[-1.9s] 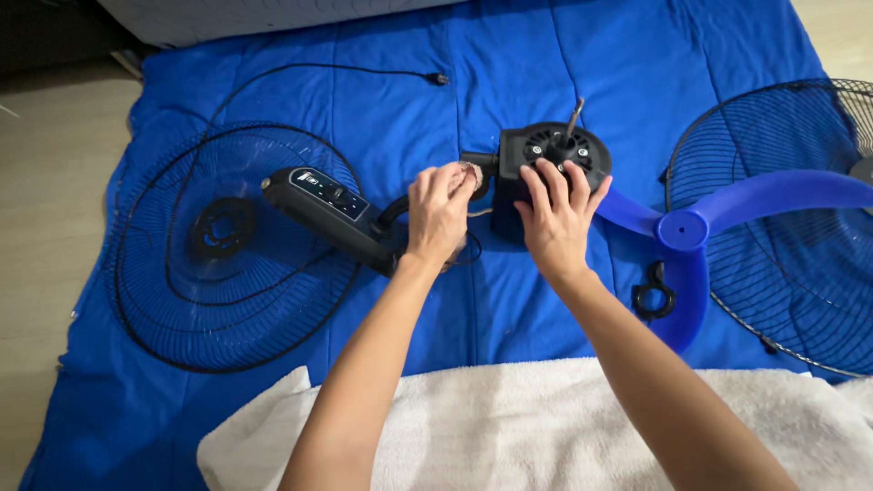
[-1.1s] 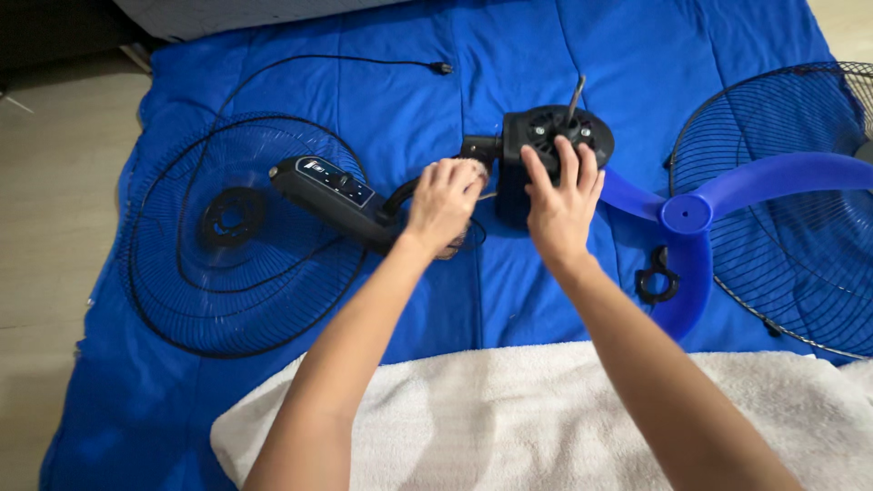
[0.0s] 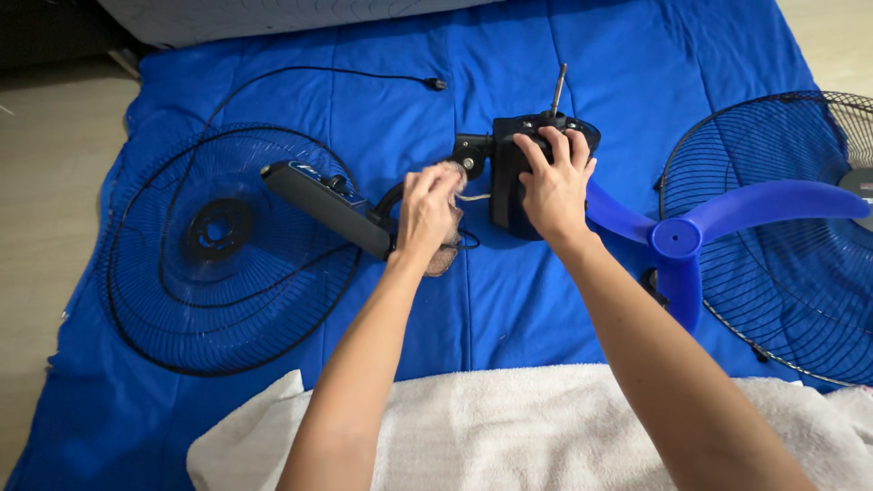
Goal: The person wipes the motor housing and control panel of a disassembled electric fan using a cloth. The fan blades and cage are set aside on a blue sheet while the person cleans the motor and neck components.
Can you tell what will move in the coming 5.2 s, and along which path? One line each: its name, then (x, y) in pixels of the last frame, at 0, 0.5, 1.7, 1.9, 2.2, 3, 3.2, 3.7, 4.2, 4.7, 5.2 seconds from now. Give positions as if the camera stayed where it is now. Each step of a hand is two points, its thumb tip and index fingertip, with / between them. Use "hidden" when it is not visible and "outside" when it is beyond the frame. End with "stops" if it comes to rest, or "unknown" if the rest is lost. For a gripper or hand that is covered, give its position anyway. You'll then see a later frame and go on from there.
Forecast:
black fan body with motor and control panel: (465, 172) (465, 173) (464, 172) (465, 173) (465, 172) (462, 169) (461, 168) (460, 168) (459, 170) (467, 187) (462, 192)
small pinkish-beige cloth: (445, 229) (445, 236) (455, 222) (462, 219) (457, 222) (430, 227) (466, 217) (449, 221) (447, 220) (444, 224) (448, 229)
left hand: (444, 188)/(458, 173) (443, 194)/(460, 170) (472, 151)/(475, 152) (475, 159)/(480, 158) (456, 158)/(460, 154) (479, 181)/(483, 172) (470, 192)/(481, 170) (435, 168)/(440, 164) (435, 161)/(438, 157) (433, 183)/(432, 179) (446, 206)/(447, 196)
right hand: (524, 182)/(518, 137) (523, 182)/(515, 139) (522, 184)/(514, 142) (523, 185)/(514, 142) (521, 184)/(513, 142) (521, 180)/(513, 137) (519, 179)/(512, 136) (518, 183)/(510, 140) (519, 185)/(511, 141) (528, 222)/(521, 182) (457, 222)/(458, 206)

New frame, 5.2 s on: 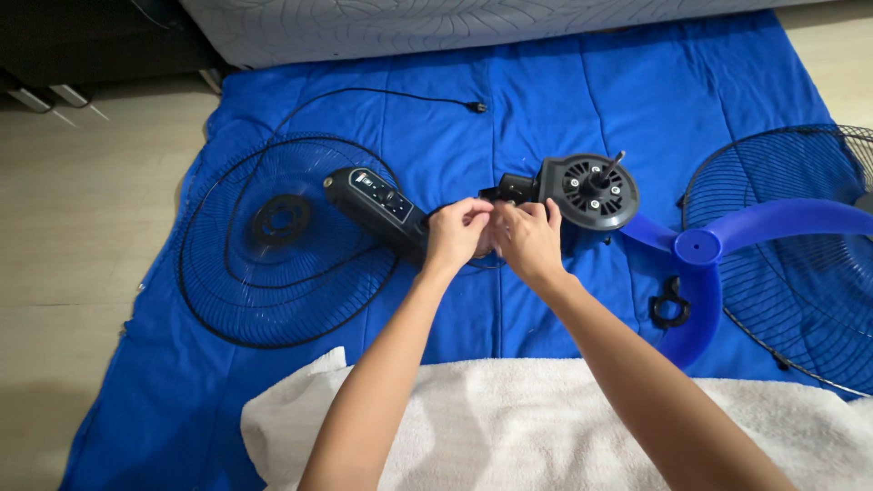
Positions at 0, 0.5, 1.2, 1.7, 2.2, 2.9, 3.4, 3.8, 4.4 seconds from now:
black fan body with motor and control panel: (502, 199) (497, 199) (504, 188) (517, 214) (546, 222) (558, 187) (592, 170) (613, 164) (569, 146)
small pinkish-beige cloth: (487, 232) (490, 231) (519, 238) (558, 256) (599, 297) (579, 308) (578, 298) (570, 290) (554, 276)
left hand: (487, 211)/(488, 202) (396, 208)/(361, 215) (441, 160)/(393, 144) (470, 186)/(423, 168) (510, 194)/(465, 154) (525, 137)/(493, 92) (575, 112)/(553, 44) (607, 99)/(590, 16) (584, 187)/(564, 171)
right hand: (495, 227)/(497, 213) (516, 219)/(515, 212) (562, 228)/(565, 218) (605, 217)/(610, 216) (637, 241)/(648, 238) (594, 287)/(596, 259) (600, 277)/(621, 254) (588, 262)/(600, 234) (577, 245)/(575, 213)

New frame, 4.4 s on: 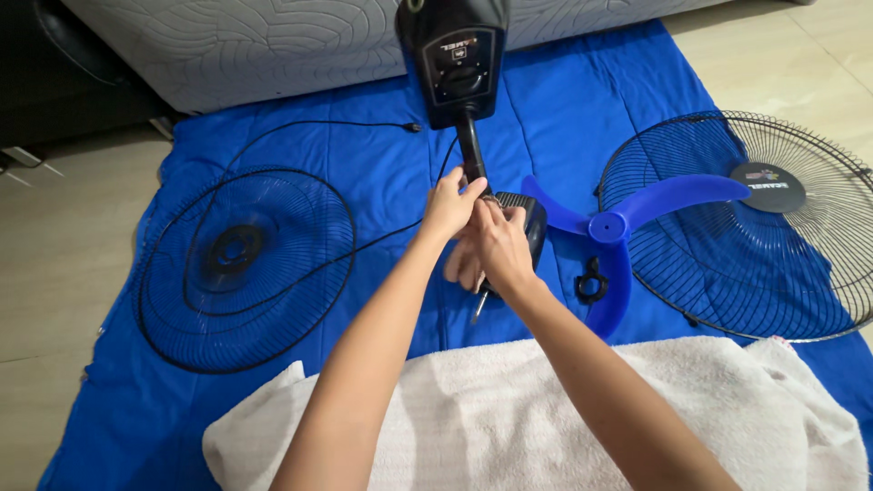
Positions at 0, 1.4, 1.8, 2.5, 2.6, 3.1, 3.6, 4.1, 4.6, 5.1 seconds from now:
black fan body with motor and control panel: (471, 147) (522, 146) (514, 146) (476, 149) (472, 149) (441, 150) (449, 146) (456, 145) (469, 150) (473, 154)
small pinkish-beige cloth: (465, 256) (494, 258) (486, 256) (457, 257) (452, 255) (440, 249) (439, 246) (442, 251) (458, 254) (472, 274)
left hand: (486, 180)/(471, 169) (528, 177)/(518, 153) (518, 175)/(507, 151) (482, 175)/(473, 149) (480, 175)/(471, 150) (455, 175)/(444, 162) (461, 172)/(446, 154) (469, 167)/(451, 147) (483, 176)/(468, 154) (483, 181)/(473, 157)
right hand: (481, 228)/(475, 201) (512, 236)/(518, 201) (496, 230)/(506, 197) (464, 236)/(473, 203) (464, 231)/(467, 197) (450, 226)/(442, 198) (448, 234)/(449, 191) (452, 227)/(451, 189) (476, 275)/(473, 225) (469, 239)/(476, 209)

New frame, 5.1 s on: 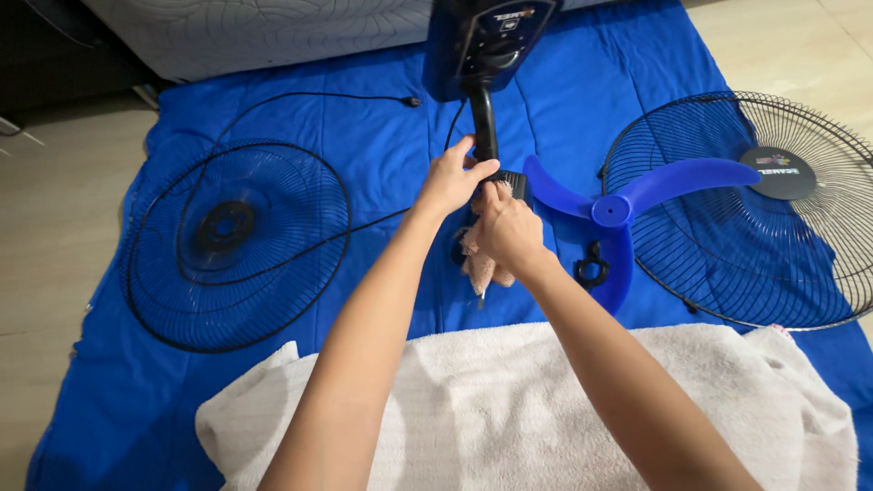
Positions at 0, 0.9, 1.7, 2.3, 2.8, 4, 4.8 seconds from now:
small pinkish-beige cloth: (482, 261) (499, 248) (498, 247) (512, 246) (504, 242) (515, 248) (496, 203)
left hand: (495, 163)/(484, 137) (500, 165)/(491, 140) (499, 165)/(498, 145) (495, 169)/(492, 147) (496, 161)/(491, 159) (505, 161)/(494, 161) (506, 166)/(492, 166)
right hand: (479, 225)/(487, 193) (525, 216)/(520, 183) (496, 220)/(485, 183) (526, 219)/(518, 179) (497, 223)/(486, 180) (513, 193)/(503, 169) (491, 218)/(480, 182)

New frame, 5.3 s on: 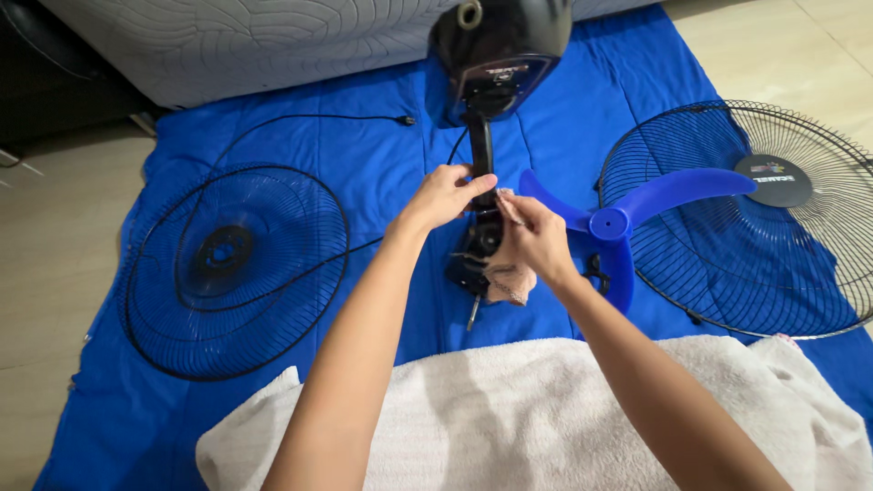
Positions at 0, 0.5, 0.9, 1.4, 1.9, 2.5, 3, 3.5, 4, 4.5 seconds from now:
small pinkish-beige cloth: (509, 263) (517, 261) (513, 264) (499, 253) (513, 212) (491, 188) (500, 211) (514, 258) (499, 233) (489, 235)
left hand: (494, 180)/(486, 183) (494, 185)/(484, 180) (491, 183)/(486, 182) (483, 194)/(484, 181) (479, 201)/(484, 173) (472, 200)/(480, 165) (477, 200)/(479, 165) (482, 203)/(479, 161) stops
right hand: (513, 218)/(504, 194) (503, 209)/(492, 200) (500, 206)/(483, 195) (495, 245)/(495, 198) (476, 209)/(492, 157) (471, 196)/(471, 154) (492, 182)/(488, 148) (511, 243)/(491, 217) (501, 264)/(494, 230) (494, 264)/(467, 241)

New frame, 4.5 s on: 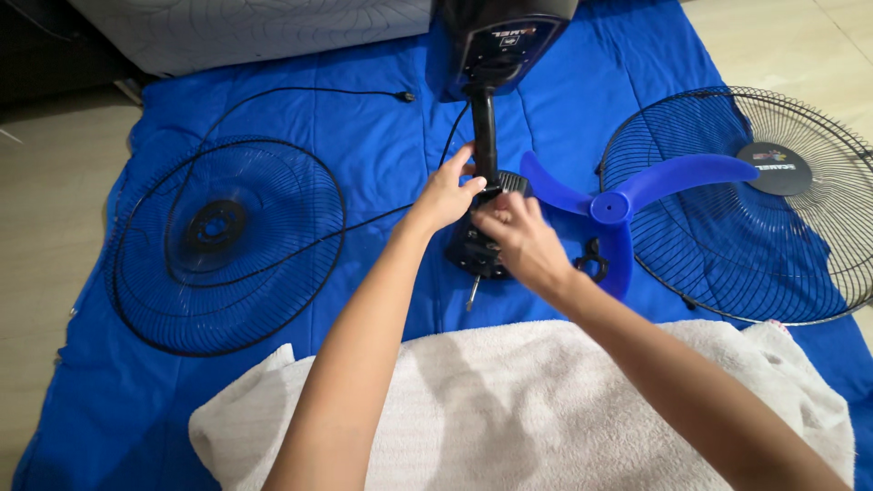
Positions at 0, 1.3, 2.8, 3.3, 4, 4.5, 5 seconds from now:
black fan body with motor and control panel: (483, 131) (495, 129) (474, 121) (478, 123) (463, 118) (483, 120) (494, 128)
small pinkish-beige cloth: (496, 214) (499, 216) (510, 239) (515, 231) (501, 224) (492, 222) (490, 220)
left hand: (483, 182)/(482, 139) (494, 177)/(489, 135) (484, 173)/(476, 139) (484, 177)/(480, 144) (481, 134)/(463, 125) (488, 139)/(487, 116) (493, 146)/(499, 117)
right hand: (500, 244)/(475, 219) (496, 248)/(481, 216) (519, 219)/(515, 198) (507, 194)/(498, 168) (493, 176)/(486, 146) (494, 162)/(495, 128) (498, 171)/(508, 132)

